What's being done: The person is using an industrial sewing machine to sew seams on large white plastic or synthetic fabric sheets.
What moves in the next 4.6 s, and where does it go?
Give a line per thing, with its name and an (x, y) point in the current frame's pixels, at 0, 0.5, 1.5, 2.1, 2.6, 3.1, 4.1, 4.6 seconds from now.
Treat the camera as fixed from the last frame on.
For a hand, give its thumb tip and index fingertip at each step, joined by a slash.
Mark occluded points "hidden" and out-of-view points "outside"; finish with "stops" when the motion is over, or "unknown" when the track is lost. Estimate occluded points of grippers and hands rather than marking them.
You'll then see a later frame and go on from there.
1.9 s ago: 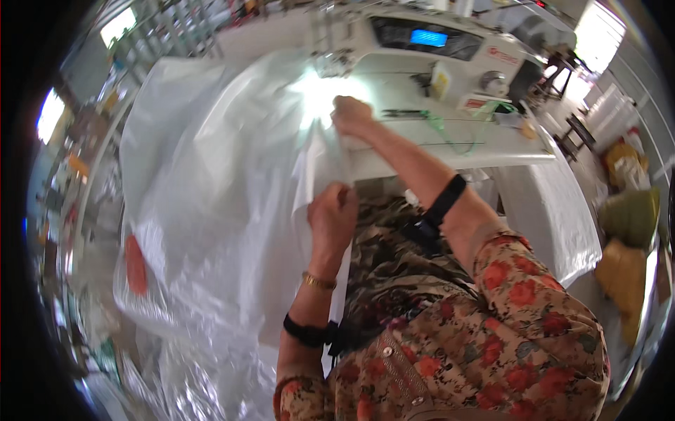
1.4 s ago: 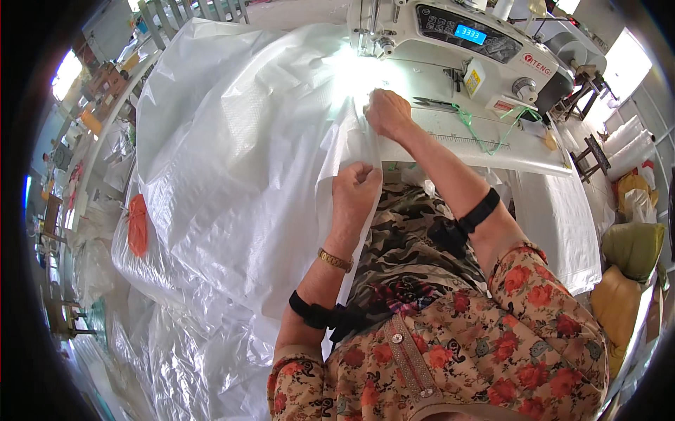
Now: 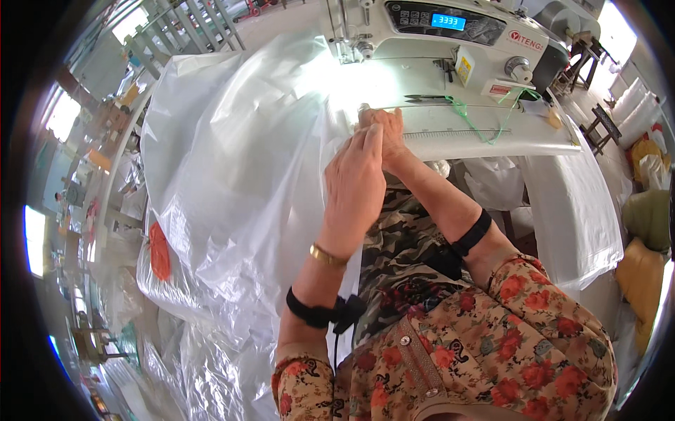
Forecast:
large white plastic sheet: (243, 163) (245, 158) (243, 168) (248, 168) (248, 180) (249, 180) (261, 192) (262, 194)
left hand: (373, 149)/(380, 128) (336, 157)/(339, 142) (356, 151)/(347, 149) (361, 182)/(340, 176) (367, 163)/(352, 157) (358, 146)/(355, 154) (364, 172)/(355, 159) (366, 167)/(358, 157)
right hand: (358, 131)/(365, 122) (365, 142)/(363, 136) (351, 106)/(356, 100) (350, 102)/(353, 92) (348, 108)/(347, 104) (355, 111)/(349, 111) (353, 118)/(345, 120) (353, 124)/(343, 120)

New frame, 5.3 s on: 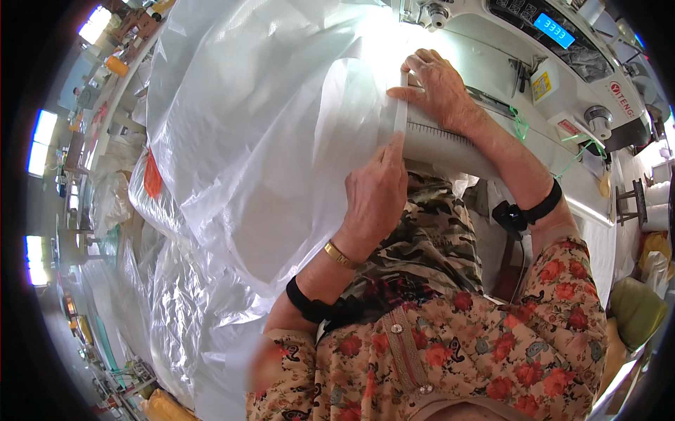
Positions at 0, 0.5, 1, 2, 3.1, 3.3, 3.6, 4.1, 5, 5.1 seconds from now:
large white plastic sheet: (269, 142) (266, 97) (268, 77) (250, 82) (293, 80) (299, 81) (307, 80) (279, 143) (244, 160) (241, 160)
left hand: (402, 160)/(401, 134) (391, 153)/(398, 135) (387, 109)/(387, 101) (380, 76)/(367, 48) (195, 38)/(196, 26) (241, 43)/(232, 33) (270, 56)/(260, 56) (229, 219)/(220, 221) (341, 236)/(341, 227) (332, 235)/(334, 228)
right hand: (390, 92)/(410, 73) (397, 92)/(412, 74) (396, 83)/(408, 71) (399, 81)/(403, 63) (406, 83)/(413, 65) (407, 83)/(412, 64) (409, 80)/(403, 70) (444, 60)/(437, 58) (339, 227)/(321, 209) (353, 237)/(340, 227)

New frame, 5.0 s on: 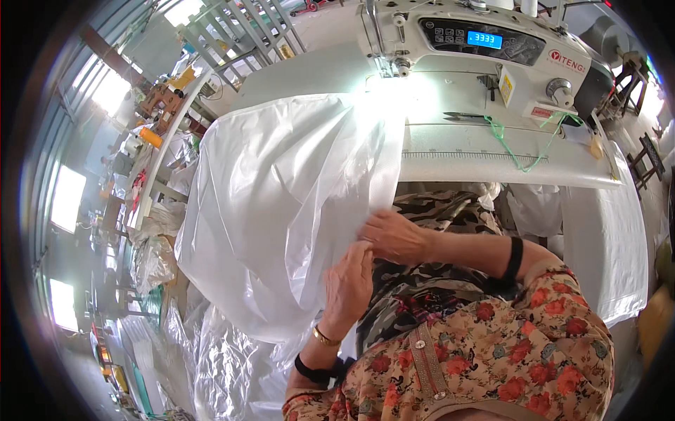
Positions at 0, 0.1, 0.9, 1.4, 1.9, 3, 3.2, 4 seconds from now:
large white plastic sheet: (285, 205) (282, 207) (310, 221) (296, 215) (255, 199) (314, 208) (269, 196) (311, 212)
left hand: (369, 254)/(368, 247) (363, 257)/(364, 252) (401, 260)/(398, 254) unknown
right hand: (369, 253)/(353, 240) (384, 262)/(372, 255) (437, 301)/(443, 287) (450, 322)/(455, 308) (442, 284)/(447, 280) (490, 271)/(488, 270) (444, 286)/(439, 285) (404, 253)/(400, 248)

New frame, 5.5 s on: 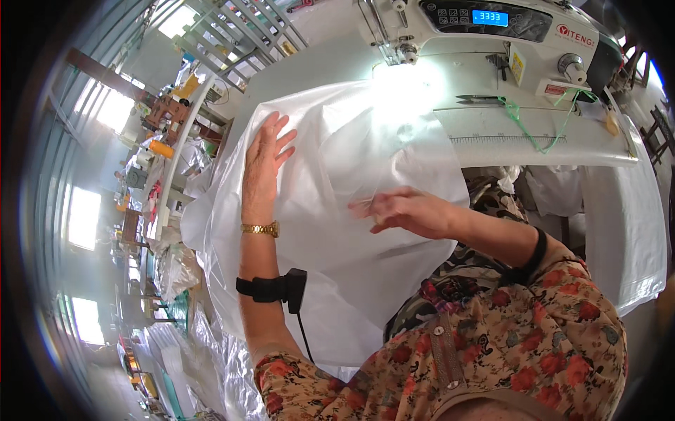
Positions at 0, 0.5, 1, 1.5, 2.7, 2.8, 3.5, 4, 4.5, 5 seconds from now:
large white plastic sheet: (322, 216) (321, 226) (319, 222) (331, 216) (328, 222) (330, 223) (330, 218) (341, 210) stops
left hand: (270, 126)/(277, 116) (358, 168)/(329, 135) (355, 196)/(359, 179) (372, 164)/(362, 169) (396, 189)/(386, 195) (395, 192)/(386, 198) (402, 193)/(394, 199) (402, 194)/(401, 206) (400, 191)/(397, 206) (412, 186)/(407, 201)
right hand: (378, 203)/(373, 215) (372, 201)/(368, 206) (417, 229)/(420, 250) (415, 220)/(415, 232) (411, 103)/(408, 98) (412, 104)/(410, 98) (421, 208)/(419, 208) (402, 228)/(406, 217) (413, 235)/(412, 221) (453, 196)/(458, 192)

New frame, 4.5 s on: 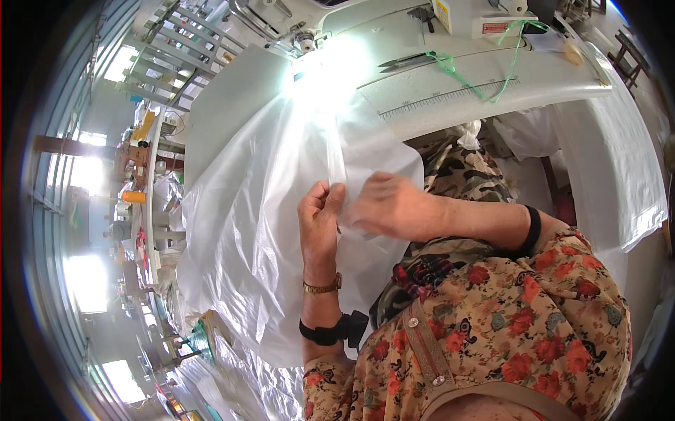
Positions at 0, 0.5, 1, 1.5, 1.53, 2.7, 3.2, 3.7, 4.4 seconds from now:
large white plastic sheet: (285, 221) (289, 219) (272, 230) (273, 226) (271, 225) (278, 234) (287, 227) (285, 237) (285, 236)
left hand: (340, 183)/(342, 200) (349, 175)/(348, 193) (356, 177)/(352, 191) (336, 184)/(334, 193) (333, 183)/(331, 191) (367, 179)/(361, 186) (376, 171)/(374, 176) (383, 175)/(380, 181) (381, 172)/(378, 178)
right hand: (366, 225)/(360, 212) (410, 167)/(415, 161) (377, 244)/(387, 235) (370, 186)/(372, 192) (356, 185)/(358, 189) (343, 68)/(345, 77) (356, 66)/(359, 68) (344, 63)/(348, 71) (339, 70)/(351, 64)

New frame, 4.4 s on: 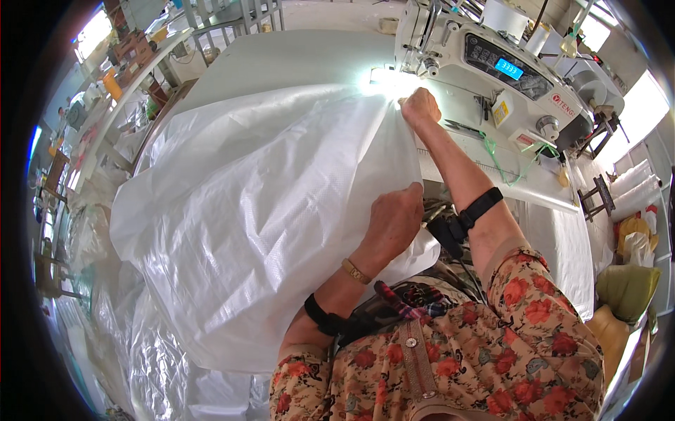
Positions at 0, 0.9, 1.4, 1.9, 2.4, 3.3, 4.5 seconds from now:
left hand: (419, 196)/(413, 200) (415, 199)/(409, 201) (418, 201)/(413, 202) (416, 201)/(411, 202) (417, 203)/(412, 205) (410, 194)/(406, 195) (391, 198)/(386, 199)
right hand: (400, 103)/(409, 104) (406, 99)/(408, 101) (405, 104)/(407, 104) (405, 106)/(403, 103) (405, 112)/(403, 116) (405, 112)/(403, 114) (398, 128)/(394, 127)

